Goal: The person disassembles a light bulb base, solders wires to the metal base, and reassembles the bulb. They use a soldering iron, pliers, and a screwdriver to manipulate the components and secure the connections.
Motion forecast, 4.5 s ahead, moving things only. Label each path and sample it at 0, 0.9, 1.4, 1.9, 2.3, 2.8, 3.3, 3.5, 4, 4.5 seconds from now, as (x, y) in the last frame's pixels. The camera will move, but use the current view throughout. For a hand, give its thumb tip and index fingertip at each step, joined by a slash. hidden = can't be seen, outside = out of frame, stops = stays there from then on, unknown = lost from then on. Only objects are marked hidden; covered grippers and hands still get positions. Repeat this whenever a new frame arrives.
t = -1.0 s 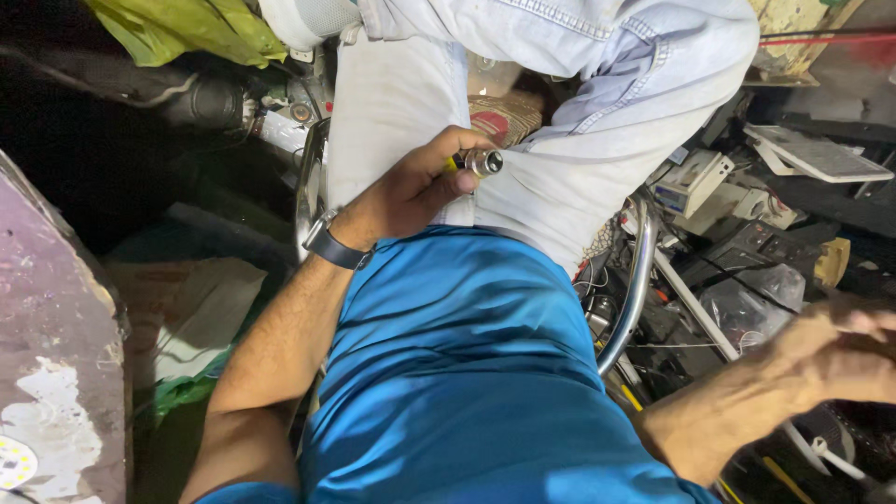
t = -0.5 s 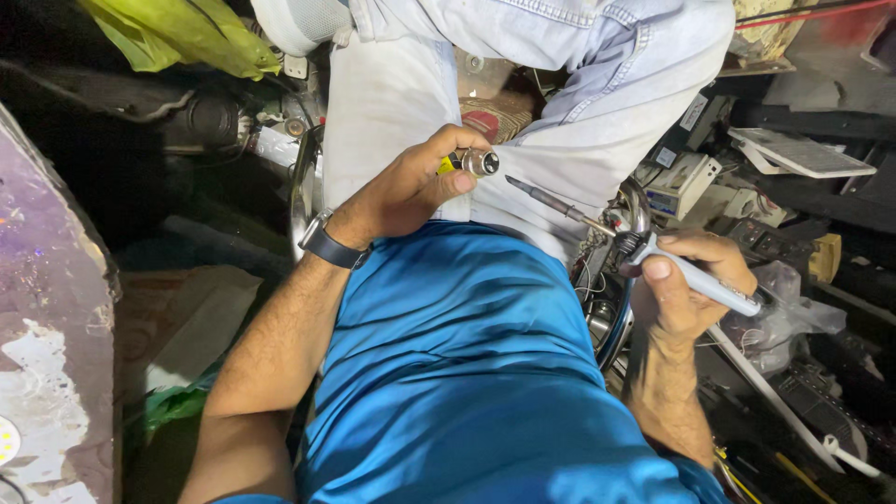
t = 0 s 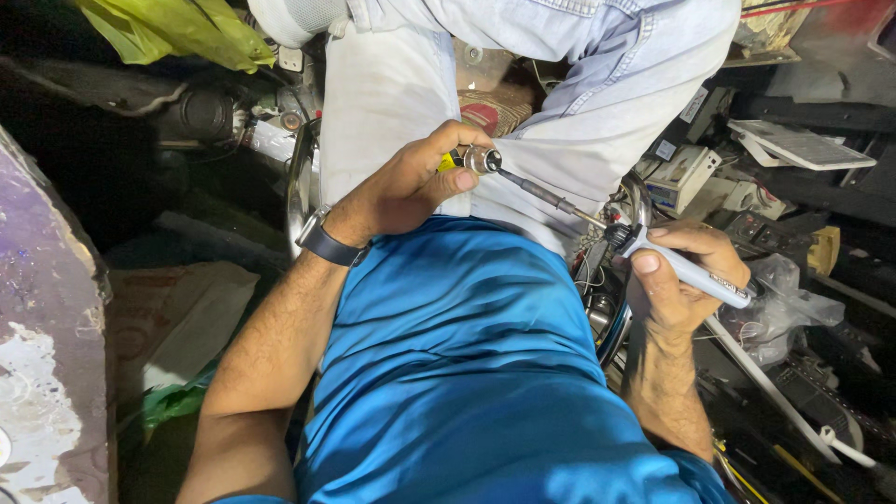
metal bulb base with yellow driver circuit: (476, 160) (473, 160) (480, 154) (480, 161) (478, 163) (479, 164) (479, 162) (477, 168) (454, 153) (516, 120)
soldering iron with pale blue handle: (626, 239) (627, 239) (640, 234) (637, 245) (627, 246) (627, 246) (643, 243) (688, 239) outside hidden
left hand: (475, 175)/(487, 150) (477, 182)/(501, 141) (467, 165)/(498, 148) (479, 179)/(494, 153) (480, 183)/(491, 152) (480, 183)/(490, 153) (473, 179)/(487, 153) (477, 182)/(486, 151) (456, 173)/(458, 142) (515, 145)/(524, 97)
right hand: (645, 258)/(660, 237) (651, 258)/(661, 241) (674, 255)/(680, 232) (663, 264)/(674, 241) (642, 264)/(659, 248) (642, 266)/(659, 248) (667, 266)/(679, 243) (724, 258)/(730, 241) outside outside

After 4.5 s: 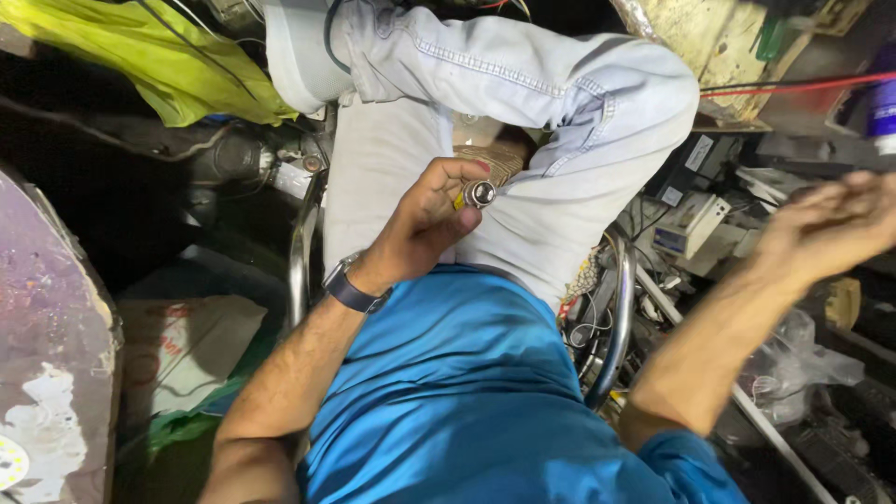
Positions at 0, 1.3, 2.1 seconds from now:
metal bulb base with yellow driver circuit: (477, 195) (494, 171) (486, 166)
left hand: (477, 216)/(485, 176) (509, 187)/(503, 154) (496, 185)/(496, 153)
right hand: outside (514, 182)/(500, 174) (506, 188)/(493, 177)

